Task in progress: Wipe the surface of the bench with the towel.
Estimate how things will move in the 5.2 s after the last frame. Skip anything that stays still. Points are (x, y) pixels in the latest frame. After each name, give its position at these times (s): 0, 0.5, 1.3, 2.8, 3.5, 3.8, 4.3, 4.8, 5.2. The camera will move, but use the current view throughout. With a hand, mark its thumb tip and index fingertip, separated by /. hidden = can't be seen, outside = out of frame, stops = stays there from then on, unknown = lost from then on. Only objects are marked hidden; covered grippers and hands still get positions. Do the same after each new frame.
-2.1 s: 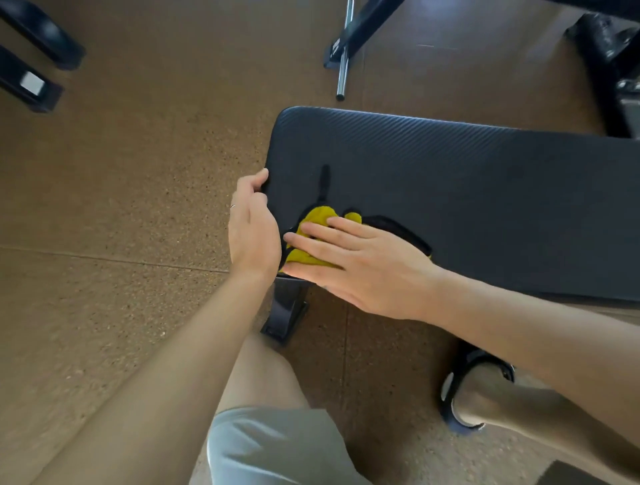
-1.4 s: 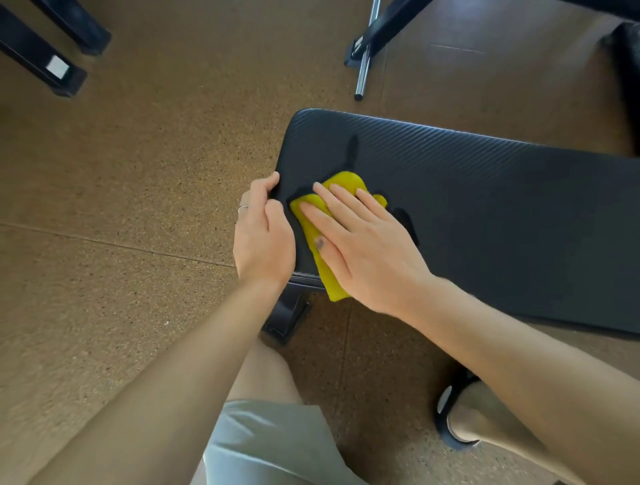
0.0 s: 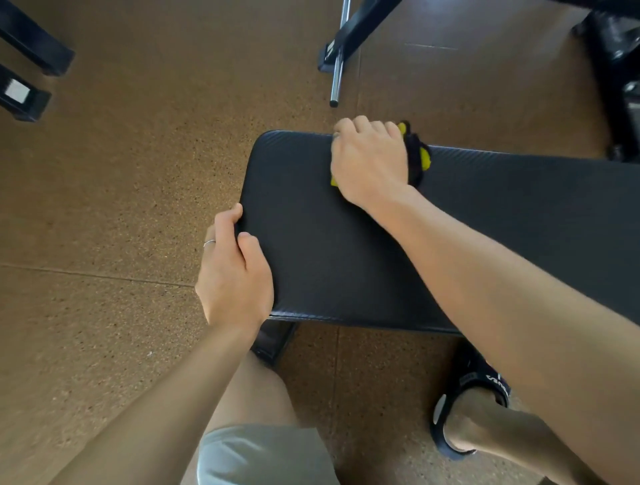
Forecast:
yellow and black towel: (390, 158) (458, 167) (377, 152) (285, 266) (336, 207) (337, 271) (486, 199) (366, 163) (436, 92)
left hand: (235, 236)/(238, 208) (235, 237)/(237, 209) (236, 237)/(240, 208) (241, 201)/(279, 223) (235, 223)/(236, 192) (235, 224)/(232, 192) (240, 223)/(230, 194) (241, 227)/(237, 206) (406, 53)/(335, 17)
right hand: (347, 134)/(349, 135) (428, 139)/(428, 139) (343, 130)/(346, 126) (251, 313)/(235, 307) (309, 206)/(304, 185) (312, 286)/(297, 258) (468, 182)/(464, 177) (362, 155)/(353, 145) (464, 54)/(420, 60)

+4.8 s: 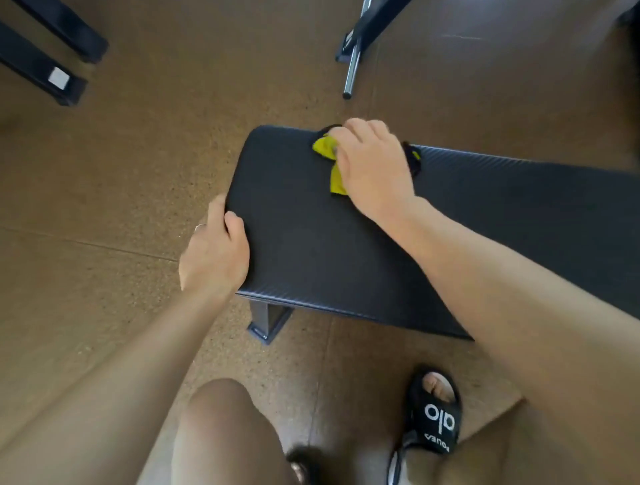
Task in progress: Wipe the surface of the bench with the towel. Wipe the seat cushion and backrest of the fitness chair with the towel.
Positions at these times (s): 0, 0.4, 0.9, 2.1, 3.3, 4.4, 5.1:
yellow and black towel: (350, 160) (389, 99) hidden hidden outside outside outside
left hand: (225, 214)/(226, 195) (335, 68)/(287, 31) unknown
right hand: (344, 151)/(339, 142) (418, 62)/(376, 68) unknown

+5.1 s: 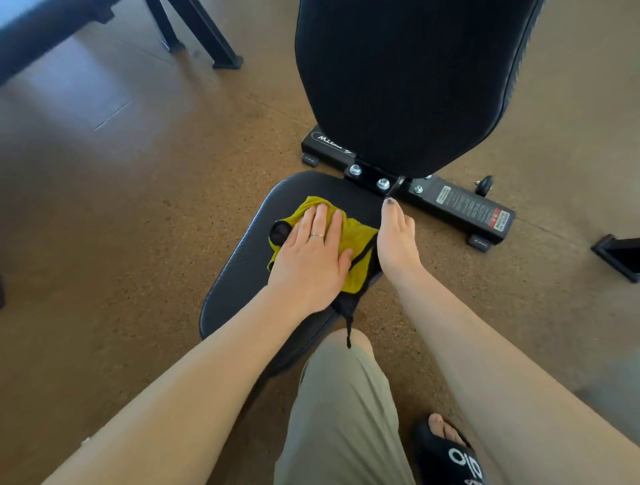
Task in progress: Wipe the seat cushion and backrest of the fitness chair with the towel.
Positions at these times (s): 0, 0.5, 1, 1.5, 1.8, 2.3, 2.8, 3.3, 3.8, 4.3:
yellow and black towel: (330, 245) (328, 255) (331, 229) (326, 204) (328, 218) (298, 197) (258, 249) (249, 272) (287, 206) (239, 329)
left hand: (350, 244)/(335, 204) (346, 267)/(332, 223) (353, 243)/(333, 199) (343, 209)/(325, 173) (355, 230)/(332, 186) (288, 184)/(282, 169) (241, 237)/(234, 248) (234, 260)/(226, 267) (272, 199)/(260, 203) (251, 339)/(236, 320)
right hand: (393, 199)/(390, 194) (393, 201)/(394, 195) (387, 194)/(384, 196) (388, 194)/(378, 195) (391, 192)/(375, 202) (390, 193)/(379, 200) (385, 193)/(382, 196) (386, 196)/(384, 195) (385, 196)/(381, 199) (392, 203)/(380, 205)

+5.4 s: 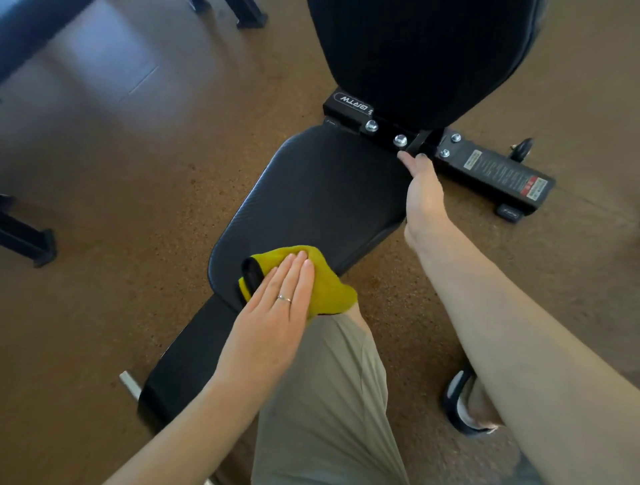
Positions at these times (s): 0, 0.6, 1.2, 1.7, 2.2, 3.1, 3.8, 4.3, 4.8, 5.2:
yellow and black towel: (298, 282) (387, 197) (391, 187) (386, 164) (381, 150) outside outside outside outside outside
left hand: (292, 303)/(296, 258) (393, 210)/(396, 158) (408, 187)/(407, 153) (398, 143)/(389, 135) (370, 125)/(379, 119) outside outside outside outside outside
right hand: (413, 153)/(400, 155) (425, 176)/(403, 174) (448, 173)/(420, 170) (427, 171)/(403, 179) outside outside outside unknown

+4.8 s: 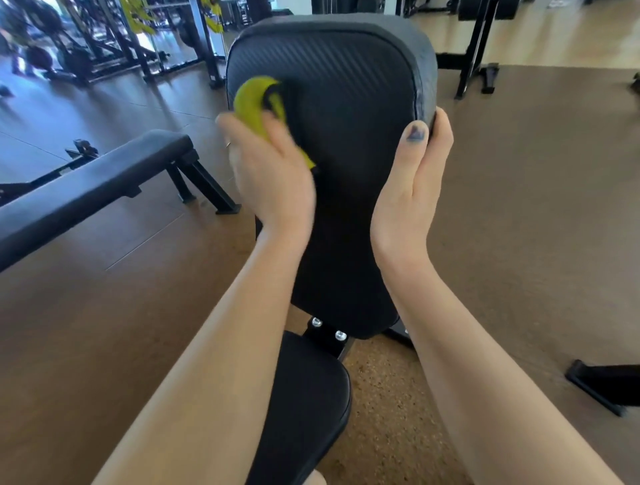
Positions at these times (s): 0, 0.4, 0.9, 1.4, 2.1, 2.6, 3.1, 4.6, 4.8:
yellow and black towel: (264, 112) (240, 112) (269, 91) (253, 113) (382, 97) (396, 80) (331, 63) (291, 160) (319, 162)
left hand: (260, 111)/(254, 121) (231, 116)/(229, 129) (263, 94)/(256, 105) (249, 114)/(243, 125) (372, 93)/(357, 100) (386, 84)/(365, 94) (324, 62)/(311, 71) (292, 163)/(287, 170) (310, 163)/(301, 167)

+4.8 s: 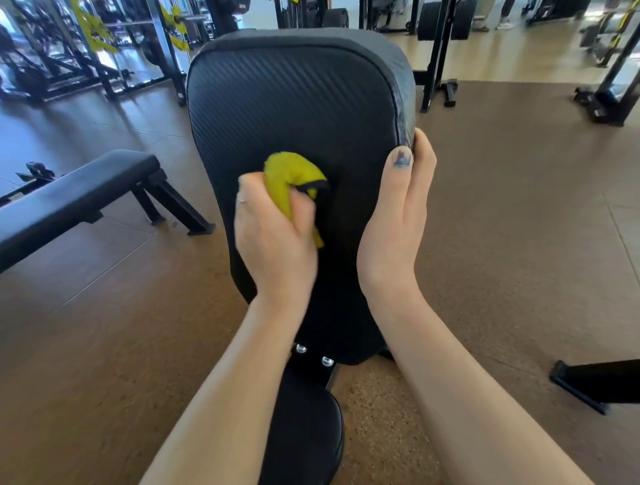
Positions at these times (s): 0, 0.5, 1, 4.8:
yellow and black towel: (295, 185) (264, 184) (256, 200) (309, 315)
left hand: (286, 186)/(276, 191) (259, 190)/(250, 192) (254, 203)/(247, 203) (305, 318)/(305, 324)
right hand: (405, 157)/(410, 129) (407, 157)/(413, 128) (409, 159)/(416, 129) (402, 231)/(377, 219)

